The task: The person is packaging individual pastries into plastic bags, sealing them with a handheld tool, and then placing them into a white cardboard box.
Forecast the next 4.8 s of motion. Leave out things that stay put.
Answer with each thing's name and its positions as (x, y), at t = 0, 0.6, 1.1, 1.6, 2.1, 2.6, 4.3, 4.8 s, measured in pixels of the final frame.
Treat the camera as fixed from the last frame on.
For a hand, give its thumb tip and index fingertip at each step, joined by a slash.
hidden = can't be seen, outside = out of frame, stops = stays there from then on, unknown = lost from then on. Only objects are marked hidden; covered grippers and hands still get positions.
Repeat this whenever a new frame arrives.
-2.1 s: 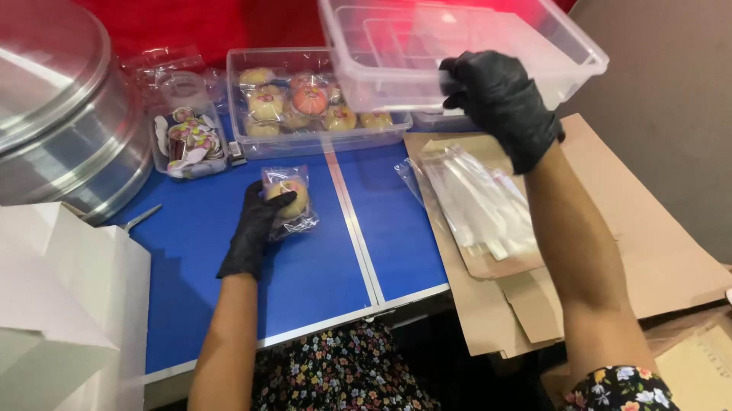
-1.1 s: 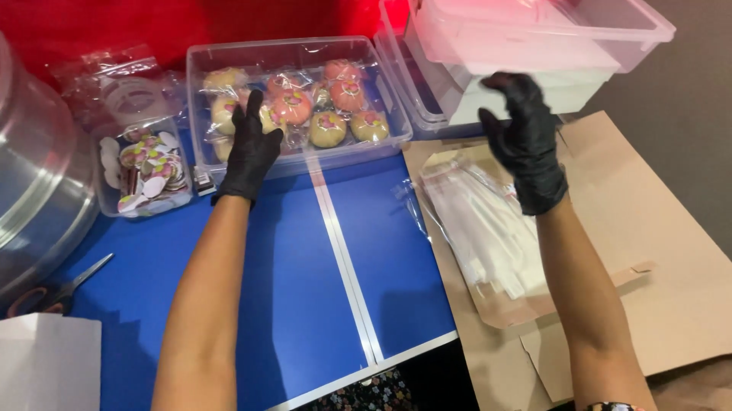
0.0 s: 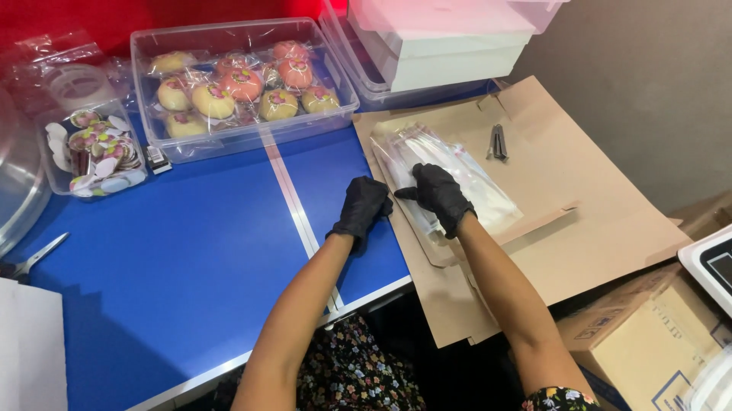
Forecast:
brown cardboard tray: (463, 180) (465, 183) (433, 194) (312, 253) (282, 246) (287, 246) (299, 244) (324, 262)
stack of clear plastic bags: (448, 180) (455, 182) (488, 171) (493, 184) (498, 174) (475, 183) stops
single clear plastic bag: hidden hidden hidden (333, 254) (333, 254) (300, 238) hidden hidden
left hand: (387, 189)/(394, 200) (403, 178)/(392, 181) (371, 186)/(364, 185) (205, 257)/(212, 240) (176, 251)/(176, 245) (197, 249)/(195, 242) (196, 180)/(198, 165) (236, 178)/(231, 178)
right hand: (396, 194)/(415, 174) (406, 198)/(410, 156) (446, 175)/(441, 134) (457, 178)/(451, 140) (471, 183)/(465, 138) (330, 222)/(324, 187) (496, 132)/(487, 130) (481, 125)/(480, 127)

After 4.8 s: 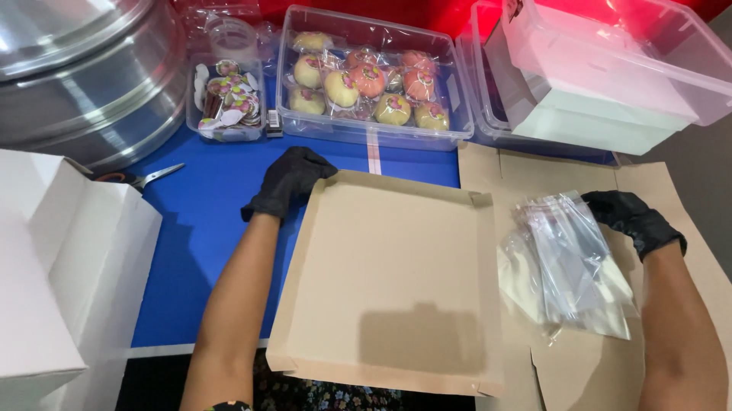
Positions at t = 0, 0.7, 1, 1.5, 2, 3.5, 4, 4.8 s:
brown cardboard tray: (391, 280) (375, 267) (378, 271) (386, 259) (402, 272) (383, 273) (376, 272) (382, 275)
small metal stapler: hidden (597, 206) (597, 205) (597, 156) (384, 168) (364, 175) (360, 174) (329, 154)
left hand: (337, 169)/(330, 166) (294, 177)/(294, 175) (296, 180)/(294, 179) (307, 170)/(304, 169) (319, 176)/(318, 173) (299, 171)/(298, 167) stops
right hand: (588, 198)/(584, 199) (613, 209)/(610, 198) (589, 215)/(602, 221) (610, 159)/(592, 151) (356, 172)/(360, 168) (350, 160)/(342, 162) (362, 161)/(341, 167) (313, 161)/(314, 153)

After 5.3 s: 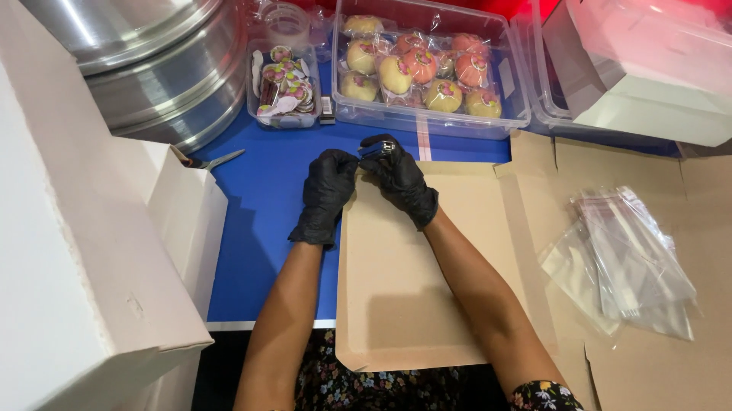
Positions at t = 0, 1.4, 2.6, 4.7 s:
brown cardboard tray: (435, 265) (432, 266) (417, 268) (377, 285)
small metal stapler: (379, 150) (377, 151) (434, 135) (502, 165)
left hand: (351, 162)/(351, 159) (372, 171)/(363, 131) (344, 171)/(354, 149) (443, 181)/(439, 154)
right hand: (361, 158)/(362, 143) (357, 162)/(363, 161) (422, 134)/(425, 126) (471, 180)/(493, 157)

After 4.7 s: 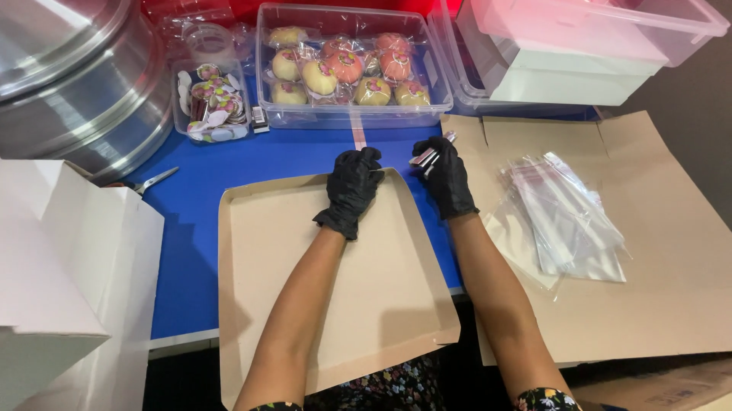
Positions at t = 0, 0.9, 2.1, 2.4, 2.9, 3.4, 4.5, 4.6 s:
brown cardboard tray: (332, 285) (338, 286) (339, 286) (338, 285) (336, 283) (336, 286) (360, 290) (359, 289)
small metal stapler: (432, 153) (400, 151) (395, 152) (393, 152) (393, 151) (395, 152) (455, 146) (427, 160)
left hand: (381, 176)/(372, 150) (383, 171)/(377, 157) (381, 177)/(378, 168) (382, 178)/(377, 168) (392, 176)/(381, 145) (389, 174)/(383, 143) (258, 164)/(247, 150) (283, 161)/(272, 151)
right hand: (407, 171)/(423, 146) (383, 166)/(382, 142) (380, 169)/(383, 152) (378, 167)/(382, 154) (381, 166)/(385, 154) (381, 167)/(383, 157) (440, 148)/(439, 156) (411, 166)/(418, 174)

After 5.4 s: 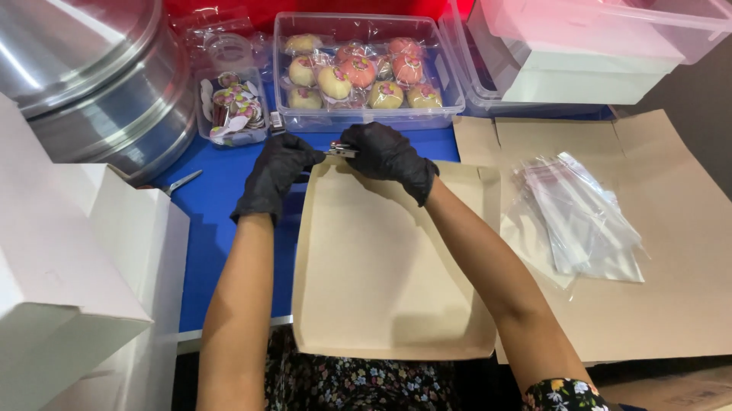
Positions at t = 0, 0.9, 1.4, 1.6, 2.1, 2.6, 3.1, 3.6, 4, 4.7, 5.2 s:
brown cardboard tray: (397, 257) (390, 276) (395, 272) (398, 274) (401, 271) (400, 274) (397, 278) (394, 277) (390, 278) (392, 276) (385, 287)
small metal stapler: (341, 150) (339, 171) (325, 180) (365, 170) (368, 199) (346, 161) (329, 167) (328, 164) (325, 169) (328, 161) (452, 123)
left hand: (322, 155)/(312, 151) (318, 173)/(313, 169) (313, 177)/(306, 170) (311, 178)/(304, 172) (313, 177)/(310, 172) (314, 180)/(309, 175) (314, 183)/(309, 178) (312, 187)/(309, 166) (323, 191)/(315, 164) (317, 191)/(309, 168) (281, 222)/(286, 202)
right hand: (348, 165)/(343, 150) (328, 184)/(340, 167) (320, 188)/(329, 179) (352, 157)/(344, 162) (349, 223)/(353, 201) (328, 179)/(330, 168) (313, 189)/(316, 182) (305, 180)/(314, 176) (307, 183)/(311, 178) (312, 178)/(318, 173) (441, 136)/(438, 133)

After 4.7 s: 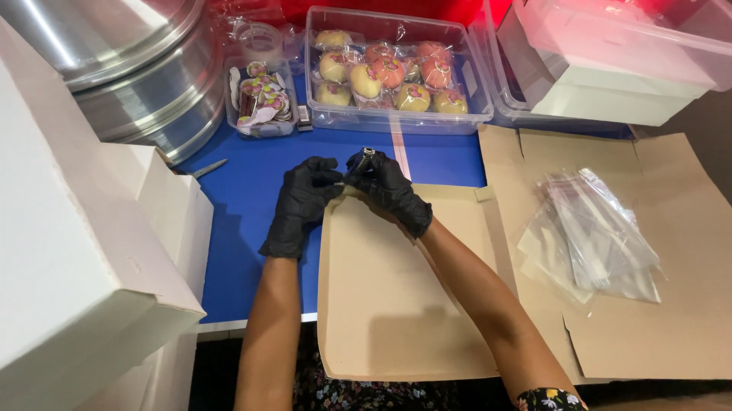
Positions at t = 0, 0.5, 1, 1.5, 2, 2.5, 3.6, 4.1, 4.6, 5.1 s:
brown cardboard tray: (414, 281) (412, 293) (402, 299) (395, 296) (343, 273) (350, 271) (352, 271) (352, 270) (353, 272) (355, 277)
small metal stapler: (361, 162) (483, 133) (434, 172) (479, 160) (470, 161) (450, 161) (438, 167) (442, 164) (438, 167) (444, 163)
left hand: (344, 190)/(337, 167) (311, 220)/(316, 200) (404, 186)/(394, 181) (429, 178)/(426, 170) (420, 184)/(421, 166) (420, 186)/(423, 164) (420, 187)/(418, 176) (430, 189)/(421, 149) (431, 187)/(419, 166) (416, 186)/(422, 153)
right hand: (344, 178)/(350, 173) (471, 145)/(467, 141) (429, 178)/(429, 170) (464, 151)/(463, 155) (464, 153)/(459, 148) (429, 172)/(434, 160) (423, 178)/(425, 173) (426, 176)/(432, 168) (426, 172)/(432, 167) (428, 169)/(435, 162)

